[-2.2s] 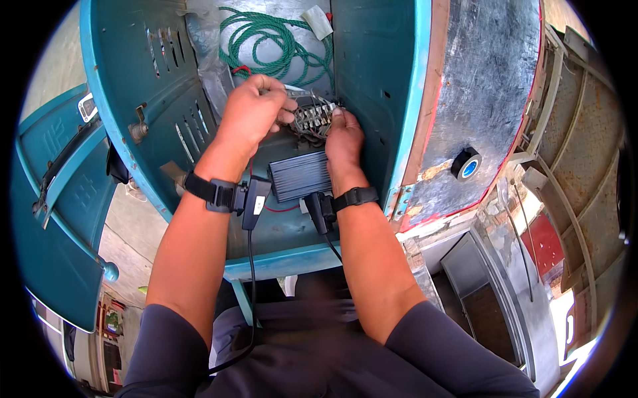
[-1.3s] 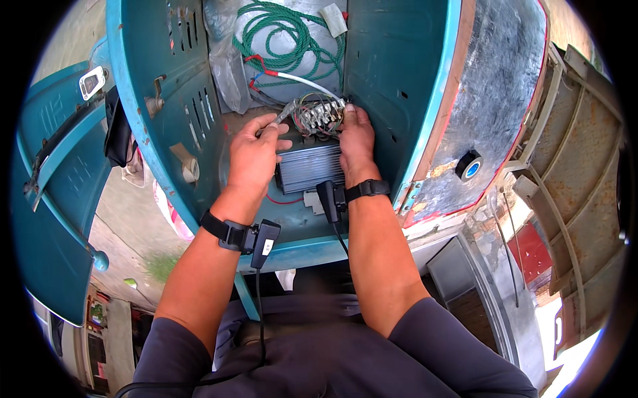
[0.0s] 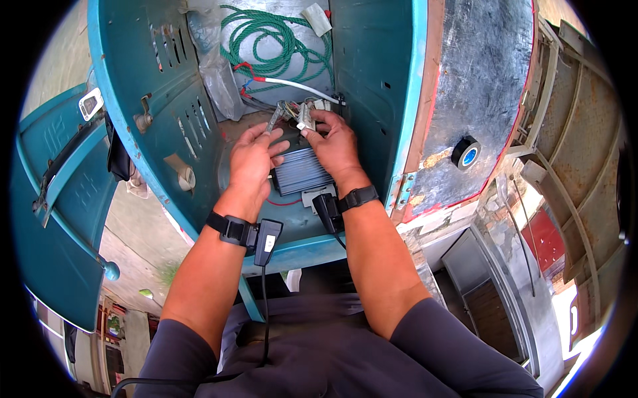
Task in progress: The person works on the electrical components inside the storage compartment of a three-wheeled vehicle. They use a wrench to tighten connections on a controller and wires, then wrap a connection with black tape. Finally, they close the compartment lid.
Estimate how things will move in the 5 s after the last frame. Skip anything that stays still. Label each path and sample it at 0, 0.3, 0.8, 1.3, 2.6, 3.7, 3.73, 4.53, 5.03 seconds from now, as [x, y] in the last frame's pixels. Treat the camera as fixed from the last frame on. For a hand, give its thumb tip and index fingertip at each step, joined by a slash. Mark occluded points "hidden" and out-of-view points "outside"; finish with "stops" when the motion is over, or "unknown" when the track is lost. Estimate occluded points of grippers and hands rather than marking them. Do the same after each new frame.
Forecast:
silver open-end wrench: [273, 120] [274, 120] [272, 118] [263, 122] [280, 92] [282, 112] [281, 112] [270, 110] [267, 113]
left hand: [268, 132]/[266, 125] [271, 132]/[268, 126] [267, 131]/[266, 125] [262, 133]/[262, 126] [292, 99]/[287, 106] [298, 121]/[293, 126] [297, 120]/[292, 125] [282, 117]/[287, 118] [279, 124]/[281, 124]
right hand: [305, 132]/[312, 114] [304, 134]/[313, 114] [328, 110]/[331, 105] [337, 107]/[336, 106] [319, 126]/[320, 114] [325, 118]/[328, 112] [325, 118]/[327, 112] [318, 127]/[321, 116] [312, 131]/[315, 120]

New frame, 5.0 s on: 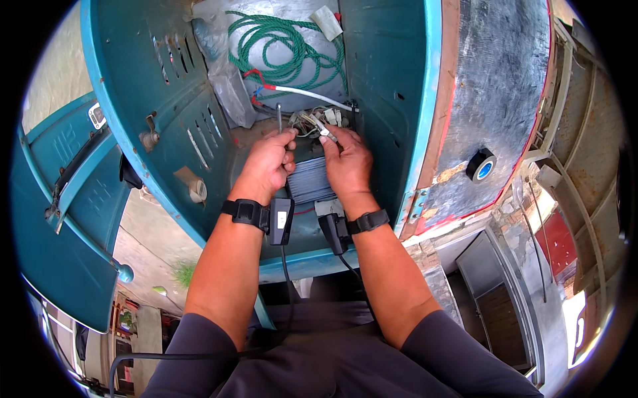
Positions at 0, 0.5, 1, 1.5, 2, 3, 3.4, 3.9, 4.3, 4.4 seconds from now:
silver open-end wrench: [279, 120] [276, 123] [276, 117] [264, 126] [288, 94] [288, 96] [279, 97] [280, 101] [270, 105] [267, 109]
white terminal block with wires: [317, 125] [314, 128] [319, 121] [326, 119] [330, 125] [333, 126] [336, 122] [335, 122] [329, 121] [329, 121]
left hand: [291, 131]/[293, 131] [288, 133]/[288, 133] [289, 126]/[291, 127] [281, 133]/[282, 132] [307, 105]/[305, 101] [314, 107]/[306, 104] [306, 109]/[297, 104] [304, 111]/[296, 108] [295, 112]/[286, 110] [293, 115]/[285, 114]
right hand: [325, 139]/[328, 127] [319, 142]/[322, 130] [327, 132]/[330, 122] [341, 124]/[344, 116] [351, 125]/[350, 117] [357, 122]/[355, 116] [358, 121]/[357, 115] [358, 120]/[356, 113] [349, 124]/[350, 117] [346, 124]/[348, 117]

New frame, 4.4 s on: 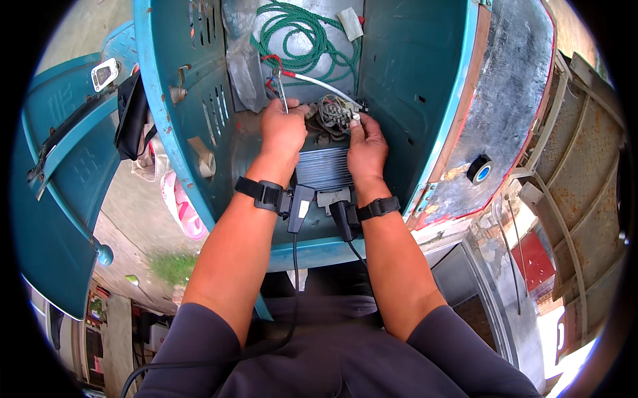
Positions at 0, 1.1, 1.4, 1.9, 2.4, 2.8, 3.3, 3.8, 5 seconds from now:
silver open-end wrench: [282, 96] [228, 122] [245, 117] [249, 112] [250, 111] [250, 110] [251, 111] [251, 112] hidden
left hand: [308, 105]/[298, 103] [213, 135]/[216, 115] [222, 127]/[228, 109] [225, 126]/[231, 104] stops
right hand: [354, 121]/[356, 115] [389, 113]/[392, 93] [451, 128]/[442, 118] [449, 117]/[440, 119] stops

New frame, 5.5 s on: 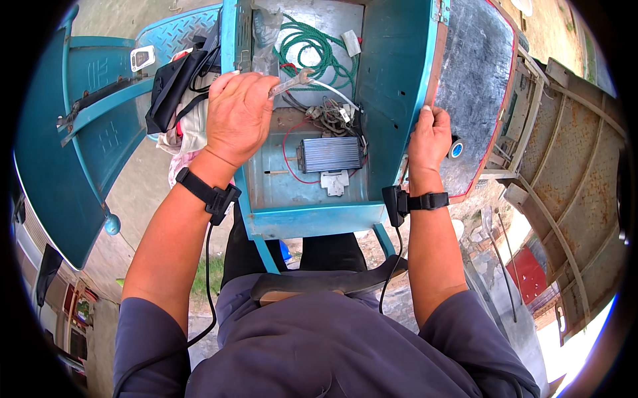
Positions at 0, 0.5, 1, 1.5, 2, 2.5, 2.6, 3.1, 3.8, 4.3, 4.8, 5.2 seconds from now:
silver open-end wrench: [286, 86] [286, 86] [287, 85] [284, 81] [146, 96] [257, 4] [370, 30] [454, 92] stops
black tape roll with blue core: [456, 148] [456, 148] [456, 148] [456, 148] [456, 148] [456, 148] [456, 148] [456, 148] [443, 164] [419, 175] [415, 176] [420, 190]
left hand: [268, 95]/[275, 79] [268, 95]/[277, 79] [269, 96]/[276, 80] [265, 97]/[267, 81] [154, 103]/[153, 108] [240, 36]/[249, 34] [343, 45]/[341, 40] [438, 87]/[441, 79] [436, 163]/[442, 150] [413, 162]/[409, 156] [403, 143]/[399, 147] [395, 136]/[392, 138]
right hand: [426, 106]/[422, 111] [425, 108]/[421, 113] [426, 107]/[422, 111] [431, 110]/[426, 113] [433, 112]/[428, 117] [422, 107]/[419, 111] [418, 110]/[415, 112] [479, 168]/[481, 158] [436, 181]/[446, 149] [416, 193]/[412, 155] [433, 193]/[414, 155] [430, 187]/[407, 167]

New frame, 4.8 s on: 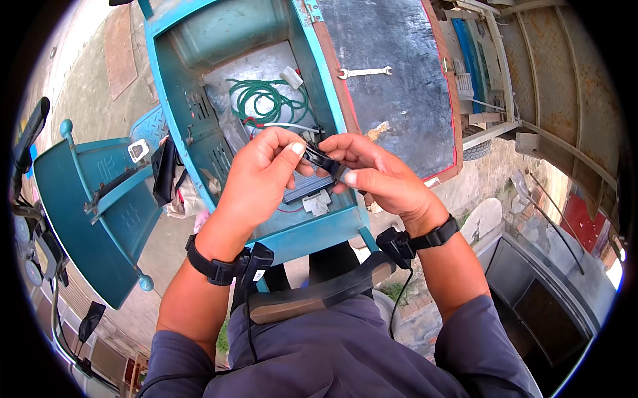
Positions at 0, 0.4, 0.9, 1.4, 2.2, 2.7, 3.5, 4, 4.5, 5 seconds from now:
black tape roll with blue core: [332, 166] [349, 177] [364, 166] [369, 170] [368, 172] [366, 170] [373, 169] [376, 170] [360, 167] [362, 167]
short strip of black tape: hidden [311, 156] [321, 161] [341, 173] hidden hidden hidden hidden hidden [331, 177]
left hand: [298, 143]/[303, 148] [286, 140]/[290, 144] [292, 154]/[300, 152] [337, 178]/[349, 151] [337, 176]/[334, 171] [335, 174]/[335, 177] [340, 169]/[339, 169] [336, 180]/[338, 176] [323, 176]/[321, 178] [322, 181]/[320, 178]
right hand: [344, 173]/[322, 148] [354, 170]/[331, 161] [353, 166]/[346, 166] [355, 176]/[354, 171] [351, 176]/[356, 168] [350, 178]/[352, 171] [357, 173]/[359, 168] [356, 180]/[355, 173] [338, 178]/[340, 173] [342, 180]/[341, 173]

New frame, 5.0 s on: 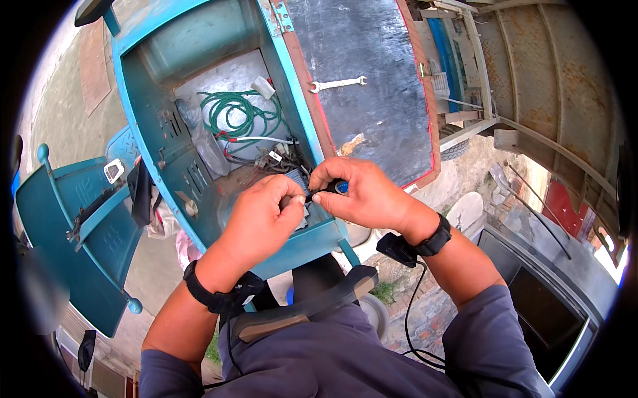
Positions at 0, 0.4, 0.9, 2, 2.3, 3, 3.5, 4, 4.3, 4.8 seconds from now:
black tape roll with blue core: [339, 186] [337, 203] [335, 225] [390, 133] [375, 137] [375, 151] stops
short strip of black tape: [307, 198] [307, 213] [306, 233] hidden hidden hidden hidden hidden hidden [260, 175]
left hand: [299, 202]/[297, 199] [310, 237]/[309, 235] [305, 240]/[308, 244] [234, 233]/[235, 245] [231, 214]/[237, 226] [247, 186]/[254, 193] [245, 182]/[251, 192] [249, 176]/[253, 185] [250, 176]/[255, 186] [254, 175]/[258, 182]
right hand: [319, 201]/[318, 194] [331, 226]/[327, 223] [324, 230]/[323, 226] [384, 132]/[385, 129] [371, 138]/[375, 126] [257, 193]/[254, 190] [254, 183]/[254, 188] [256, 178]/[254, 181] [258, 178]/[255, 182] [265, 172]/[264, 177]

